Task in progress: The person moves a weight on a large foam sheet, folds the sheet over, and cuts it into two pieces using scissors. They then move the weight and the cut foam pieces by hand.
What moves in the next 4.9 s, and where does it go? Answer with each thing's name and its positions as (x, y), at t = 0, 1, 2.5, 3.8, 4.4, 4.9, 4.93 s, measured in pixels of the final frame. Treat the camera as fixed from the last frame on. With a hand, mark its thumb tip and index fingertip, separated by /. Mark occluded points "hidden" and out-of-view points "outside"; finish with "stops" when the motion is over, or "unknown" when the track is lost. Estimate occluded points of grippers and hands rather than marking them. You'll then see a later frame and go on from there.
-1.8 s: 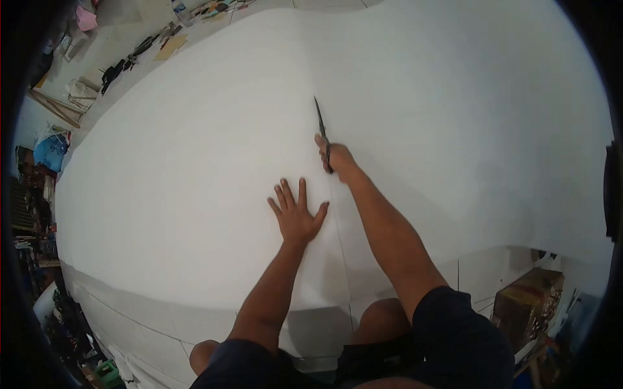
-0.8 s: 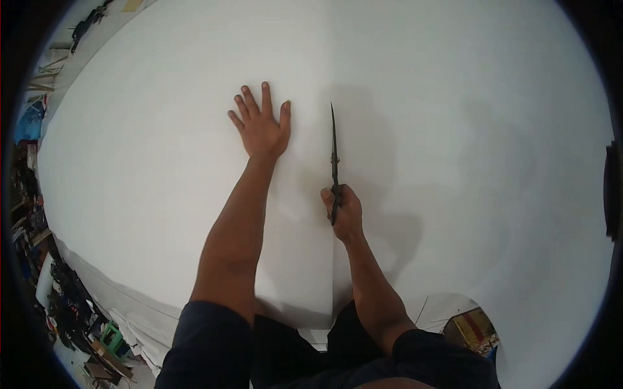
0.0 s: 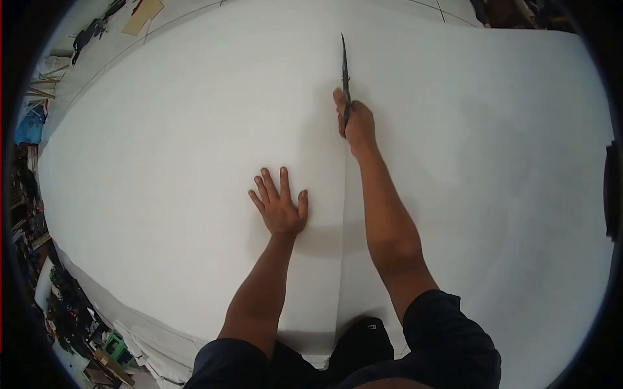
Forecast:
black scissors: (347, 86) (406, 174) hidden hidden hidden hidden hidden
left hand: (301, 192)/(281, 170) (304, 193)/(283, 170) outside unknown
right hand: (335, 94)/(342, 115) (389, 198)/(395, 201) (353, 337)/(358, 328) unknown

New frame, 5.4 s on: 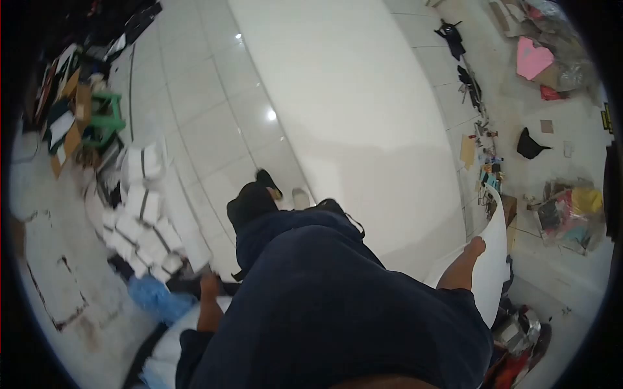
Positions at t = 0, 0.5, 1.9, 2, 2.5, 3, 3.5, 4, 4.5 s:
long white foam sheet: (489, 263) (478, 205) outside outside outside outside hidden outside outside
left hand: (218, 275)/(216, 273) (137, 71)/(137, 75) outside outside unknown
right hand: (478, 238)/(478, 237) (446, 95)/(451, 104) outside outside unknown

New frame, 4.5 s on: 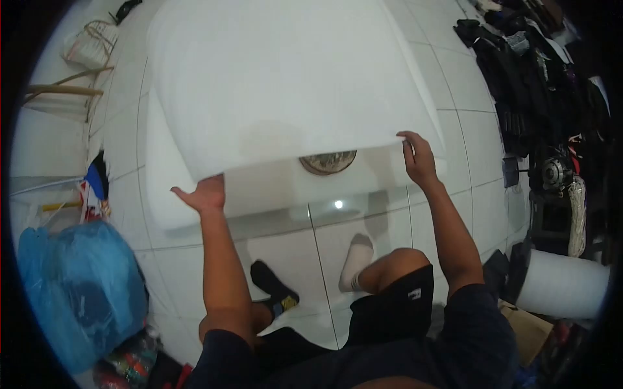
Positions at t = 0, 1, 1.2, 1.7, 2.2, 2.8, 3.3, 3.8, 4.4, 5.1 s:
long white foam sheet: (287, 73) (292, 103) (268, 134) (301, 150) (309, 122) (337, 121) (305, 155) (229, 23) stops
round rusty metal weight: (328, 160) (322, 167) (327, 166) (343, 226) (342, 222) (342, 222) (342, 222) (338, 222) (333, 188) (334, 126)
left hand: (173, 182)/(203, 162) (216, 187)/(218, 191) (217, 188)/(221, 192) (220, 191)/(218, 194) (218, 196)/(213, 201) (210, 202)/(213, 197) (290, 209)/(282, 177) (288, 208)/(283, 187) (287, 209)/(281, 187) (317, 270)/(298, 245)
right hand: (407, 143)/(403, 135) (322, 149)/(329, 129) (328, 159)/(336, 147) (341, 228)/(347, 223) (364, 209)/(371, 197) (437, 160)/(449, 163) (436, 158)/(450, 161) (339, 231)/(343, 218) (336, 182)/(347, 180) (463, 241)/(472, 221)

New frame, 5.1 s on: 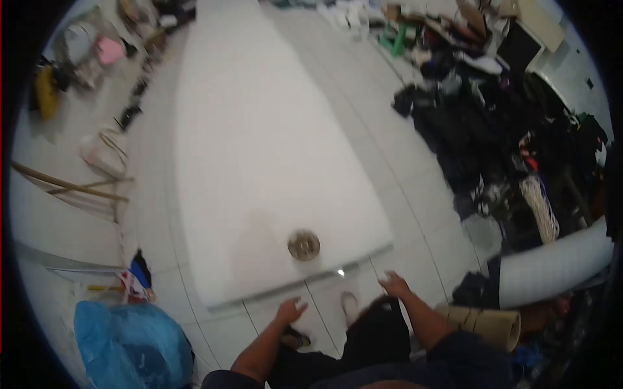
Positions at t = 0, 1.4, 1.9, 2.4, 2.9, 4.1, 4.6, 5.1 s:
left hand: (307, 306)/(298, 298) (400, 64)/(389, 69) (372, 54)/(370, 61) (318, 14)/(315, 20) outside/(305, 3) outside outside outside
right hand: (378, 283)/(388, 271) (481, 142)/(481, 143) (438, 67)/(437, 70) (381, 21)/(380, 23) (357, 6)/(360, 7) outside outside outside

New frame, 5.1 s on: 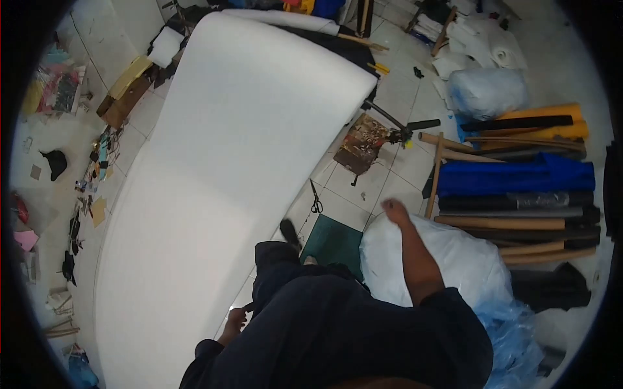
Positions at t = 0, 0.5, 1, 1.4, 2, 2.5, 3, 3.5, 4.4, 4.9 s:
long white foam sheet: (224, 156) (239, 138) (236, 134) (248, 135) (238, 140) (220, 194) (220, 194) (220, 194) (238, 222) (234, 229)
left hand: (248, 306)/(247, 312) (217, 188)/(214, 192) (346, 251)/(352, 259) (323, 214)/(322, 226) (332, 225)/(332, 237) (326, 252)/(325, 260) (283, 318)/(286, 320) (251, 283)/(252, 285) (222, 262)/(226, 266) (223, 262)/(225, 262)
right hand: (381, 204)/(384, 205) (367, 79)/(380, 88) (340, 95)/(345, 101) (328, 69)/(337, 76) (313, 62)/(323, 70) (316, 95)/(321, 93) (320, 192)/(323, 188) (283, 210)/(285, 207) (255, 206)/(255, 205) (252, 212)/(249, 209)

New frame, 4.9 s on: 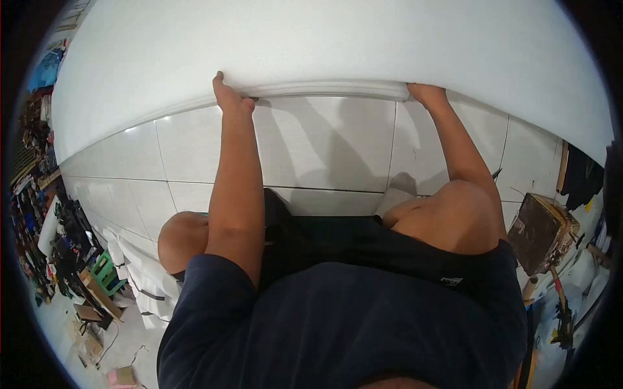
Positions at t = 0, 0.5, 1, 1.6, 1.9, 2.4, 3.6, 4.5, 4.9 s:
black scissors: (496, 174) (496, 174) (496, 174) (496, 174) (496, 174) (496, 174) (496, 174) (483, 201) (480, 181)
long white foam sheet: (326, 41) (313, 37) (313, 46) (337, 32) (345, 34) (361, 28) (444, 12) outside outside
left hand: (220, 72)/(231, 75) (218, 78)/(231, 76) (216, 83)/(229, 79) (214, 78)/(231, 70) (217, 80)/(232, 74) (219, 84)/(233, 74) (352, 77)/(333, 39) (394, 105)/(397, 63) (389, 104)/(393, 72)
right hand: (405, 68)/(408, 57) (404, 76)/(409, 63) (402, 78)/(406, 65) (402, 82)/(411, 70) (406, 89)/(408, 78) (447, 94)/(442, 99) (524, 114)/(520, 120) (455, 210)/(461, 212) (452, 204)/(440, 207)

